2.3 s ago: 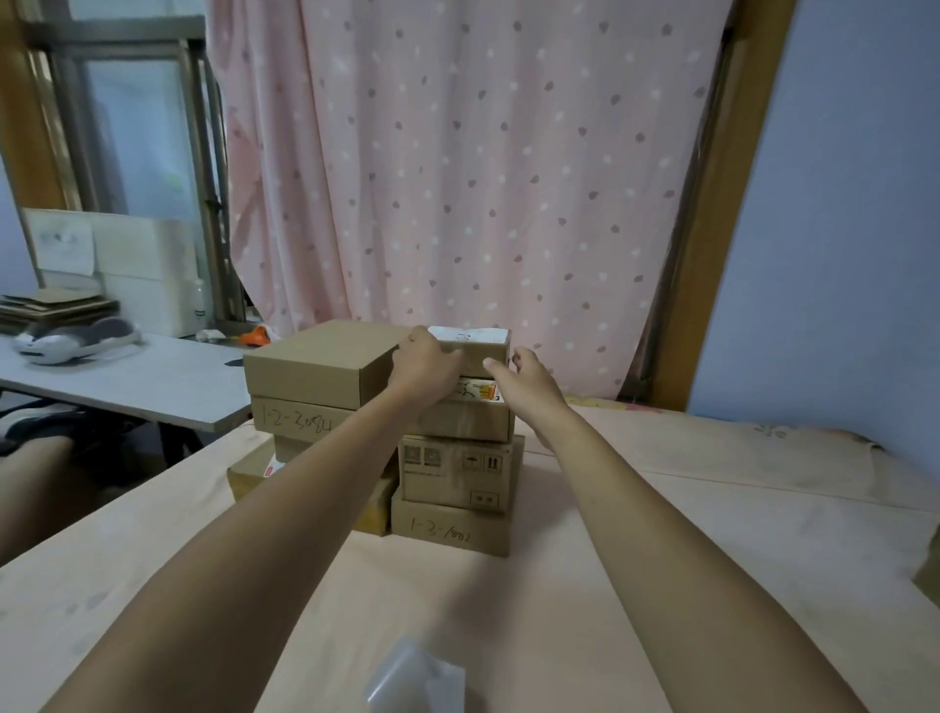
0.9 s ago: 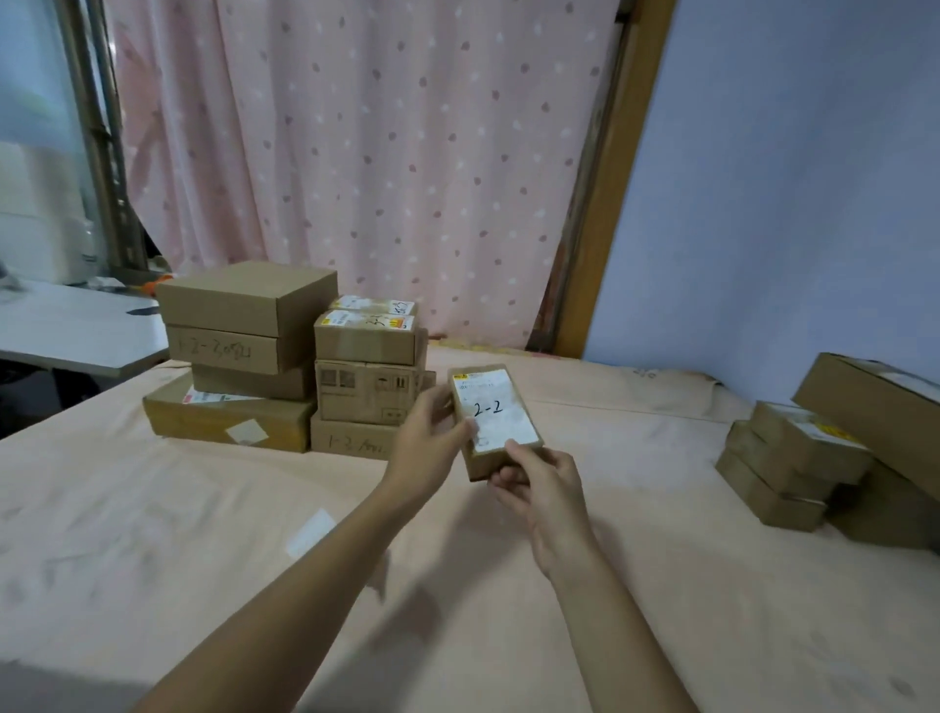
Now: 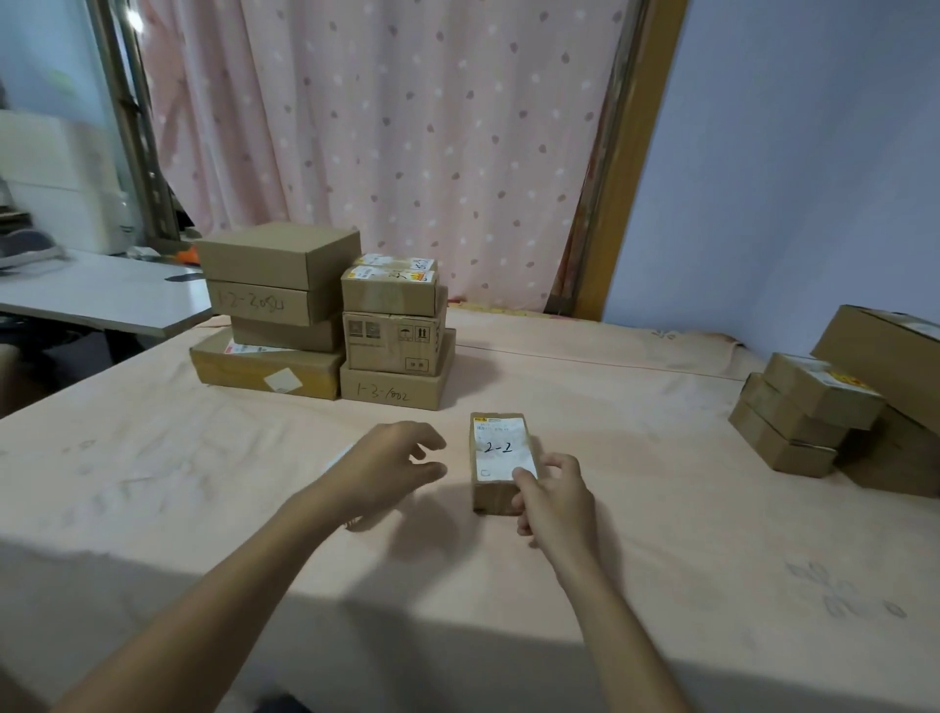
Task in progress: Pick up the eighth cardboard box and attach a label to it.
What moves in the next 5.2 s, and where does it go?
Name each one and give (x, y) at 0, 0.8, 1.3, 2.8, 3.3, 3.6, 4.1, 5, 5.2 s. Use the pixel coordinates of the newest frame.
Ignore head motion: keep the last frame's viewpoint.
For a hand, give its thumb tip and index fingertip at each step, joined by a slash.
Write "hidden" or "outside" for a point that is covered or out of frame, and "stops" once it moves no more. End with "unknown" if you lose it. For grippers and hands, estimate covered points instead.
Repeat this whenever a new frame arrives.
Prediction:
roll of yellow stickers with white backing strip: hidden (358, 478) (369, 407) (470, 402) (444, 398) (432, 394) (424, 395) (395, 383) (363, 409)
left hand: (437, 463)/(438, 444) (358, 501)/(365, 436) (355, 377)/(374, 395) (459, 415)/(456, 406) (438, 418)/(442, 393) (429, 409)/(430, 391) (426, 419)/(422, 399) (385, 414)/(385, 399) (358, 430)/(354, 415)
right hand: (520, 472)/(536, 458) (391, 496)/(396, 477) (376, 434)/(394, 405) (508, 371)/(504, 376) (454, 405)/(459, 379) (432, 412)/(445, 387) (441, 410)/(450, 397) (510, 402)/(507, 399) (519, 406)/(519, 401)

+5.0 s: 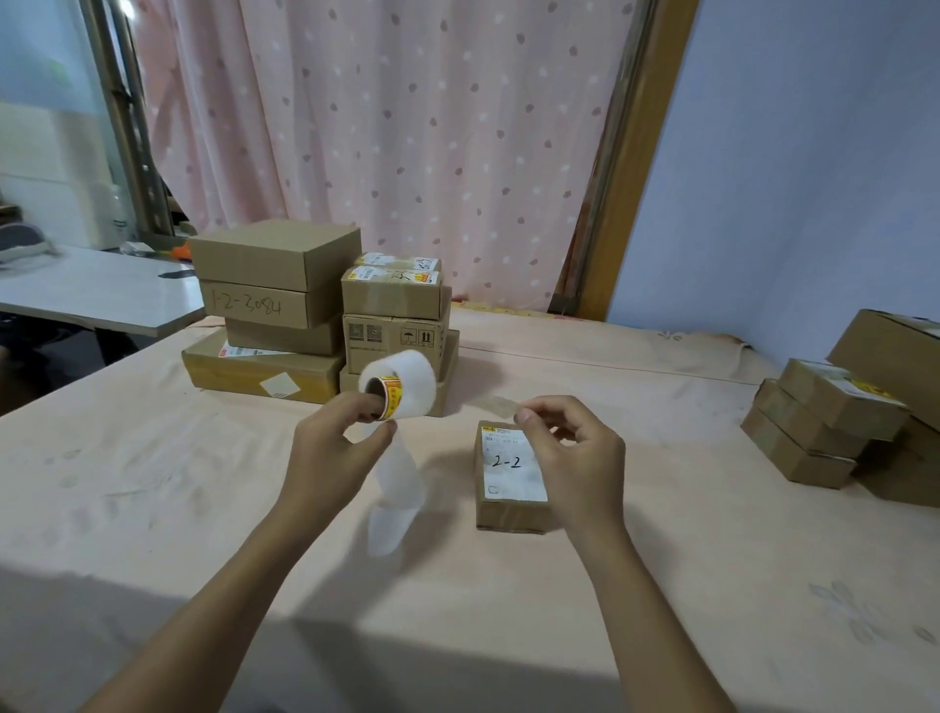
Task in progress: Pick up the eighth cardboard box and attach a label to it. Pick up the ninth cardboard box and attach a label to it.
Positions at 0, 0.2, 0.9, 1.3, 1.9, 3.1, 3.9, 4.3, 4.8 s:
small cardboard box marked 2-2: (513, 475) (513, 475) (513, 475) (513, 475) (513, 475) (533, 466) (811, 448) (831, 459) (780, 440)
roll of yellow stickers with white backing strip: (397, 388) (363, 414) (322, 450) (299, 465) (297, 471) (305, 468) stops
yellow and red fragile sticker: (496, 406) (505, 404) (511, 443) (514, 463) (535, 471) (529, 473) (781, 454) (810, 460) (773, 443)
left hand: (389, 427)/(389, 411) (360, 441)/(356, 426) (306, 480)/(312, 490) (266, 485)/(291, 484) (285, 467)/(310, 467) (515, 486)/(524, 453) (734, 494)/(716, 429) (778, 491)/(762, 447) (751, 469)/(744, 440)
right hand: (523, 416)/(520, 414) (531, 420)/(532, 414) (529, 437)/(535, 435) (529, 457)/(531, 450) (542, 469)/(548, 461) (525, 482)/(531, 457) (772, 480)/(786, 466) (822, 476)/(823, 463) (781, 476)/(799, 463)

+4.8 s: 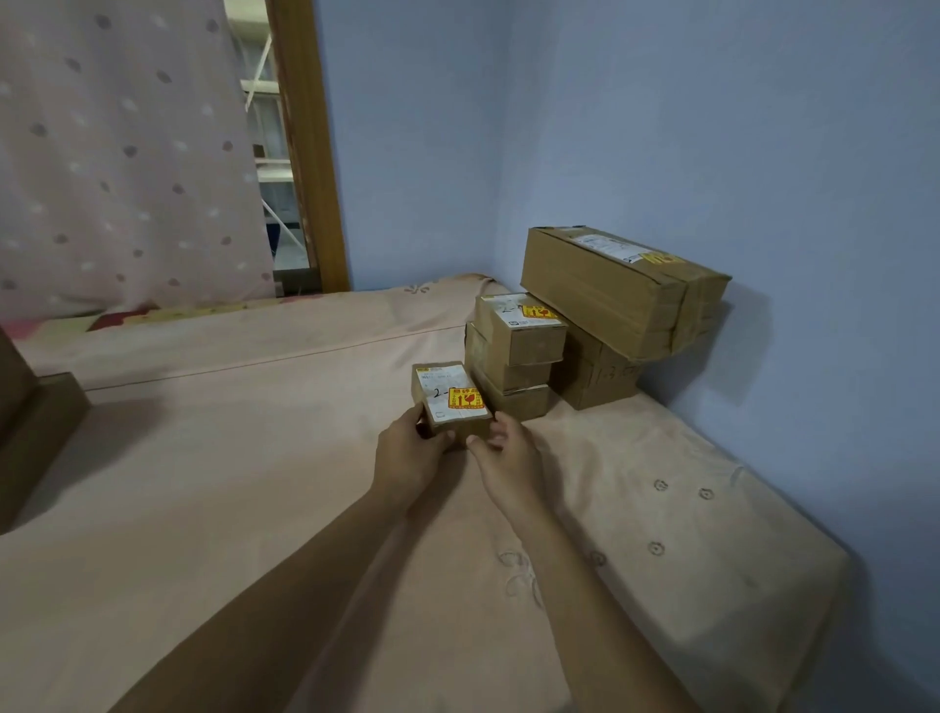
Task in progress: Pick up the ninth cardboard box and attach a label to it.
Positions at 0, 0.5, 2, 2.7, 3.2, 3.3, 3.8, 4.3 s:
left hand: (448, 436)/(441, 404) (453, 436)/(445, 404) outside outside outside outside outside/(16, 581) outside
right hand: (473, 435)/(494, 409) (468, 439)/(483, 418) outside outside outside outside (58, 607)/(114, 617) (51, 618)/(90, 626)

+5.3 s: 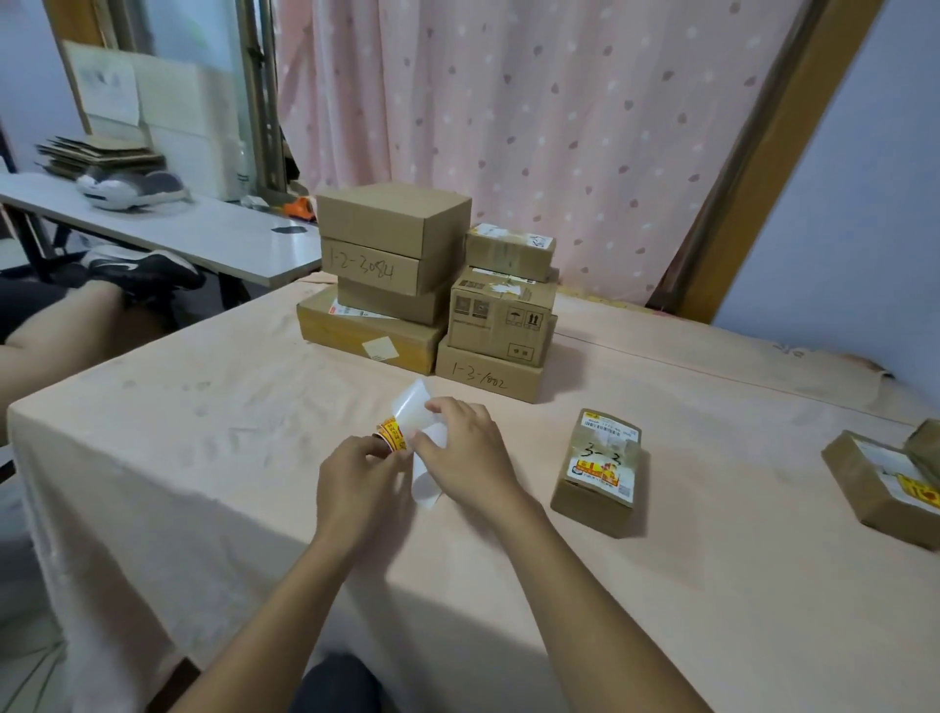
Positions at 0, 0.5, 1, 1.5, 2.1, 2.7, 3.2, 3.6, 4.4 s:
roll of yellow stickers with white backing strip: (397, 432) (408, 371) (443, 347) (445, 352) (519, 399) (509, 375) (488, 371) (487, 374) (458, 350)
left hand: (402, 452)/(399, 472) (382, 377)/(393, 390) (425, 342)/(430, 356) (418, 325)/(430, 349) (492, 363)/(503, 393) (494, 396)/(496, 377) (492, 388)/(478, 377) (495, 395)/(477, 378) (459, 381)/(451, 367)
right hand: (418, 427)/(428, 403) (477, 399)/(474, 364) (459, 364)/(462, 325) (467, 426)/(488, 401) (521, 346)/(532, 348) (543, 352)/(547, 338) (491, 387)/(503, 349) (495, 389)/(511, 366) (528, 365)/(528, 365)

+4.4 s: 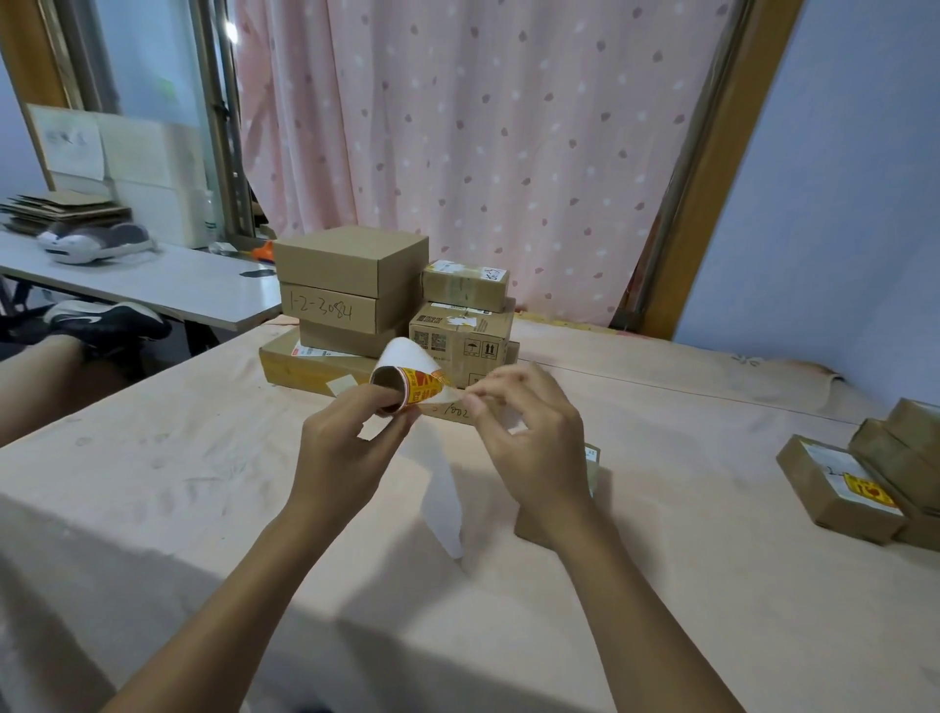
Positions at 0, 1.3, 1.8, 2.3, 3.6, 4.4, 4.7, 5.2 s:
small cardboard box marked 3-2: (574, 488) (574, 488) (574, 488) (586, 496) (630, 508) (863, 481) (864, 474) (849, 463)
roll of yellow stickers with white backing strip: (405, 385) (394, 440) (402, 444) stops
yellow and red fragile sticker: (448, 397) (556, 454) (567, 484) (568, 492) (617, 505) (857, 477) (876, 466) (874, 457)
left hand: (409, 416)/(400, 402) (400, 448)/(399, 433) (537, 474)/(540, 470) (554, 493)/(555, 478) (596, 510)/(590, 477) (858, 530)/(847, 487) (861, 501)/(846, 465) (870, 520)/(862, 465)
right hand: (472, 395)/(472, 396) (580, 444)/(581, 445) (589, 475)/(587, 468) (586, 485)/(580, 474) (635, 520)/(650, 507) (889, 536)/(917, 512) (914, 526)/(934, 506) (876, 524)/(931, 499)

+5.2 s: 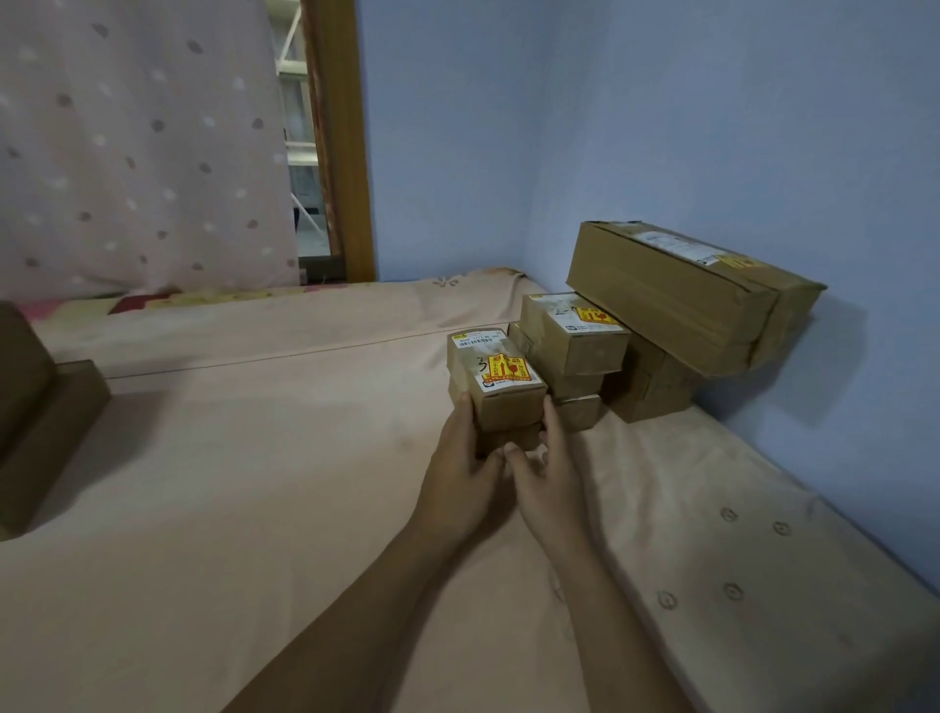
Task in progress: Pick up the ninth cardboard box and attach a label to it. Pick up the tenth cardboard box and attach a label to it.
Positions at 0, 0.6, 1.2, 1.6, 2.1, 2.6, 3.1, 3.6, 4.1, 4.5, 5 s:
left hand: (501, 446)/(487, 387) (387, 493)/(392, 449) outside outside outside outside (9, 517)/(15, 529) (33, 689)/(60, 626) outside outside outside
right hand: (511, 443)/(549, 396) (481, 480)/(483, 448) outside outside outside outside (71, 580)/(109, 630) (147, 609)/(183, 612) outside outside outside

